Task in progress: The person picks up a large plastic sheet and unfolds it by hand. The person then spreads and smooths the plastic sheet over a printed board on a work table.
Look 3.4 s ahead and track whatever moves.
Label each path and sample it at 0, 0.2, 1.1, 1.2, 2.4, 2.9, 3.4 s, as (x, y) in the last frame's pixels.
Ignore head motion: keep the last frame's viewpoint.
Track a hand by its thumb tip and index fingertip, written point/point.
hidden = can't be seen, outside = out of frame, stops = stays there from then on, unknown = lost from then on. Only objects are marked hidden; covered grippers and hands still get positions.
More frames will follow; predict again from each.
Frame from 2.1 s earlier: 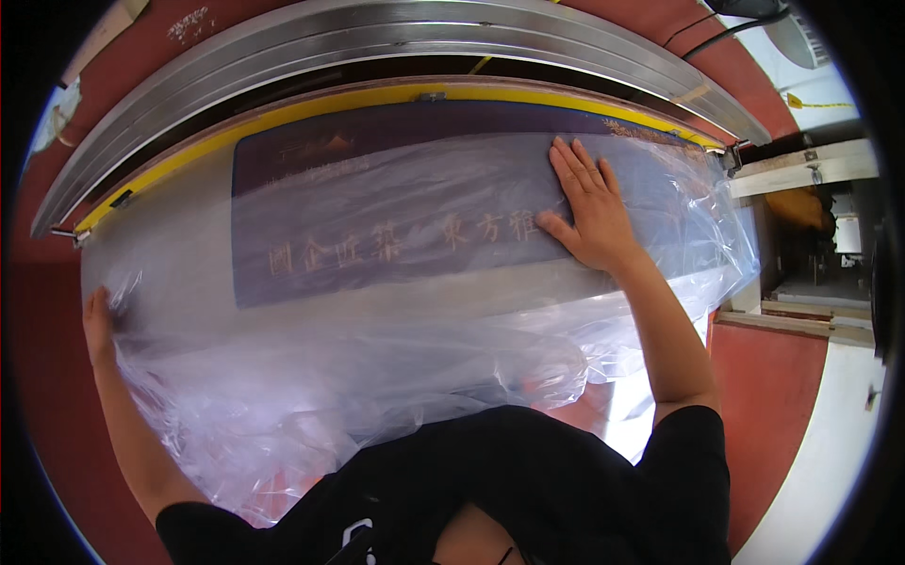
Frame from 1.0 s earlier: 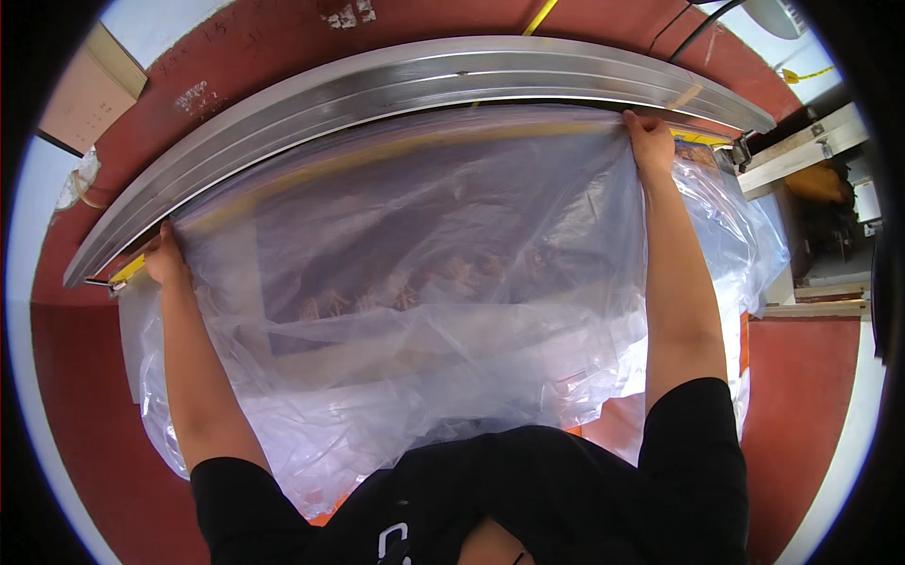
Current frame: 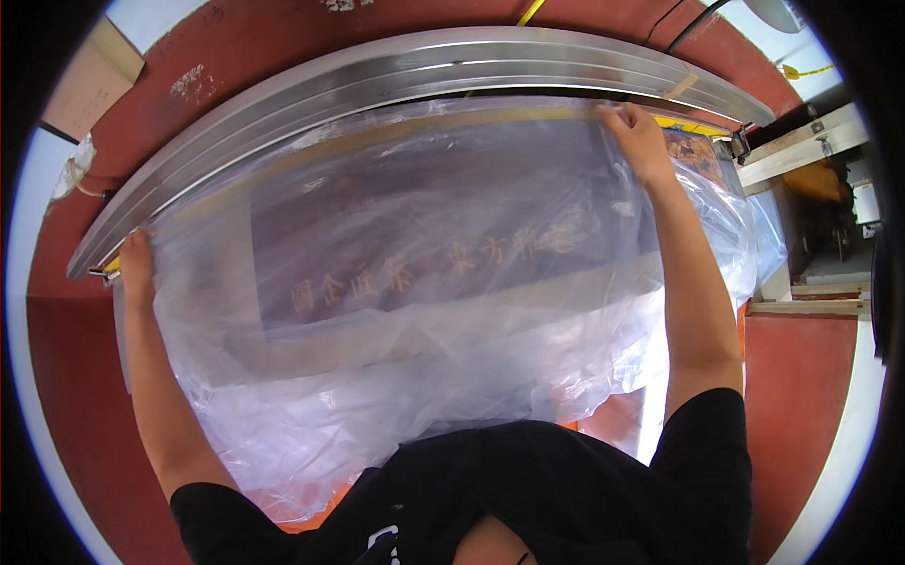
large translucent plastic sheet: (417, 282) (422, 311) (431, 326) (426, 334) (418, 269) (419, 275) (451, 279)
left hand: (142, 234)/(140, 239) (138, 284)/(134, 275) (186, 310)/(178, 319) (177, 312)/(170, 324) (186, 188)/(180, 206) (164, 184)/(169, 186) (567, 80)/(564, 48)
right hand: (602, 112)/(608, 119) (567, 151)/(570, 162) (547, 239)/(567, 182) (545, 242)/(568, 188) (609, 101)/(619, 114) (626, 113)/(624, 118) (608, 118)/(603, 117)

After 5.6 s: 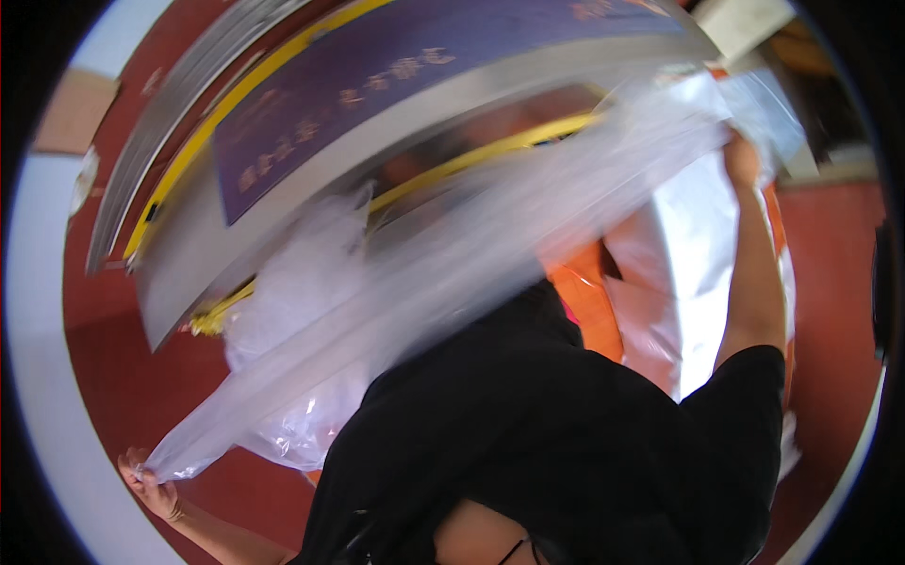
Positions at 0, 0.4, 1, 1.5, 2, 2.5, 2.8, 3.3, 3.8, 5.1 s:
large translucent plastic sheet: (431, 268) (437, 281) (426, 298) (399, 311) (254, 372) stops
large translucent plastic sheet: (682, 261) (682, 261) (682, 261) (682, 241) (510, 131) (468, 174) (443, 187) (361, 228) (338, 247) (449, 261)
left hand: (140, 478)/(124, 456) (174, 392)/(166, 364) (160, 361)/(153, 346) (128, 388)/(137, 367) (341, 173)/(349, 170) (317, 186)/(313, 189) (335, 186)/(332, 188) (216, 190)/(221, 173) (187, 181)/(197, 176) (143, 308)/(141, 317)
right hand: (722, 140)/(718, 129) (635, 369)/(638, 355) (684, 344)/(682, 343) (681, 244)/(687, 252) outside (507, 23)/(535, 22) (309, 89)/(323, 48) (228, 115)/(238, 111) (219, 157)/(214, 140) (811, 159)/(804, 160)

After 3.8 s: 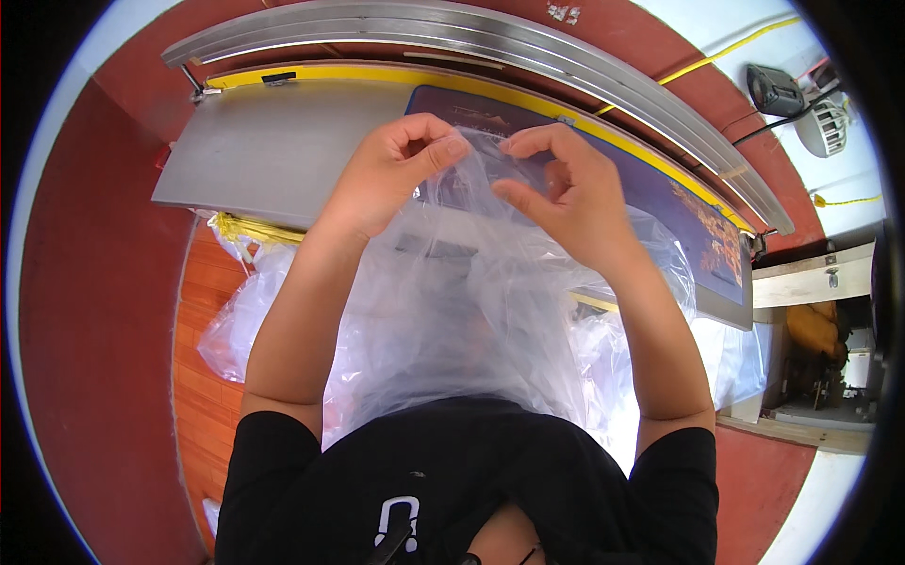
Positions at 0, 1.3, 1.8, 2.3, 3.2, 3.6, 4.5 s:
large translucent plastic sheet: (467, 297) (523, 360) (530, 334) (611, 300) (482, 356) (567, 312) (521, 278)
left hand: (460, 147)/(462, 149) (176, 145)/(166, 151) (160, 171)/(154, 158) (175, 126)/(168, 115) (159, 174)/(152, 157) (121, 178)/(120, 166) (196, 131)/(188, 133)
right hand: (519, 177)/(531, 163) (758, 416)/(753, 414) (673, 453)/(678, 462) (742, 324)/(758, 308) (748, 354)/(745, 356) (750, 352)/(757, 349) (735, 255)/(748, 234)

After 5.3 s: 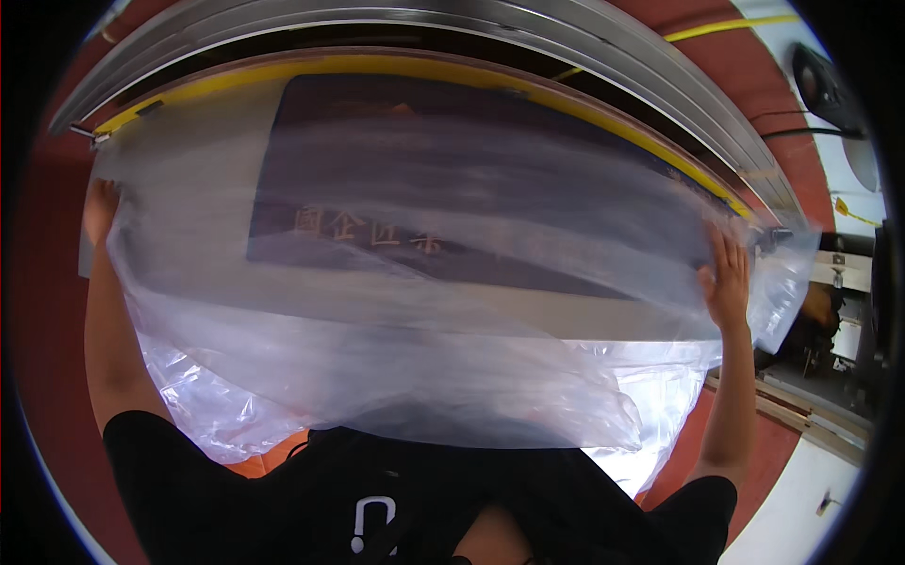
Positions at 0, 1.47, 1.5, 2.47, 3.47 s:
large translucent plastic sheet: (431, 275) (471, 261) (476, 267) (510, 375) (465, 269)
left hand: (109, 181)/(105, 183) (130, 150)/(127, 153) (136, 146)/(134, 148) (131, 156)/(129, 159) (110, 190)/(108, 196)
right hand: (736, 270)/(746, 263) (776, 457)/(781, 447) (795, 471)/(801, 459) unknown

